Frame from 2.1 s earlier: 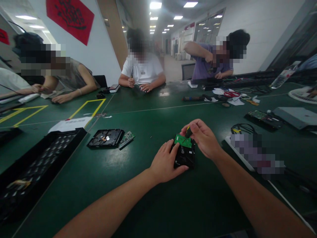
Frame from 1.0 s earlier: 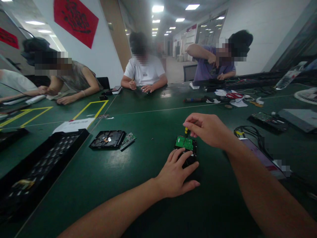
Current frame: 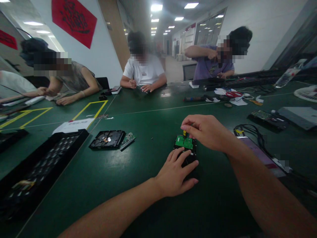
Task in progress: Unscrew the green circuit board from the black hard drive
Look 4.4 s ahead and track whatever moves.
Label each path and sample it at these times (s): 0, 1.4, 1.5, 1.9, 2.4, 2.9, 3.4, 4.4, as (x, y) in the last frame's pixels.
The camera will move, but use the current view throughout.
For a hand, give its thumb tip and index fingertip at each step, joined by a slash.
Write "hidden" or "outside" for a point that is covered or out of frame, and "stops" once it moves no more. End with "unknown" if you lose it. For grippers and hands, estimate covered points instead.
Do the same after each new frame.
black hard drive with green circuit board: (185, 151) (185, 150) (184, 150) (177, 146) (174, 142) stops
yellow and black screwdriver: (185, 133) (187, 130) (186, 130) (183, 127) (179, 126) stops
left hand: (197, 182)/(199, 161) (202, 185)/(200, 160) (204, 187)/(202, 162) (190, 167)/(184, 161) (178, 153)/(176, 155) (179, 150)/(172, 136) stops
right hand: (182, 126)/(183, 130) (185, 121)/(185, 126) (184, 121)/(184, 125) (179, 122)/(181, 122) (175, 118)/(178, 120) (176, 118)/(175, 118) (175, 117)/(175, 120) (177, 120)/(176, 120)

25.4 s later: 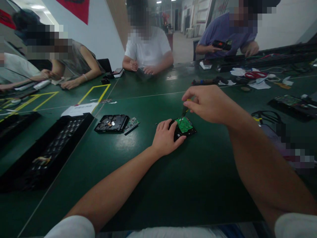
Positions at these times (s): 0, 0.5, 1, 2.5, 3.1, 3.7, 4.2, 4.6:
black hard drive with green circuit board: (179, 129) (179, 129) (179, 130) (178, 129) (184, 141) (183, 136) (183, 136) (180, 132)
yellow and black screwdriver: (185, 108) (185, 107) (184, 108) (191, 112) (194, 117) (193, 112) stops
left hand: (184, 136)/(178, 122) (184, 137)/(177, 122) (184, 137)/(177, 122) (187, 141)/(178, 122) (187, 159)/(183, 130) (186, 154)/(179, 128) (184, 152)/(178, 125) (180, 142)/(171, 123)
right hand: (185, 103)/(182, 103) (188, 101)/(182, 102) (185, 102)/(182, 101) (189, 115)/(189, 100) (188, 119)/(192, 104) (190, 119)/(196, 102) (192, 119)/(196, 102) (192, 119)/(195, 105)

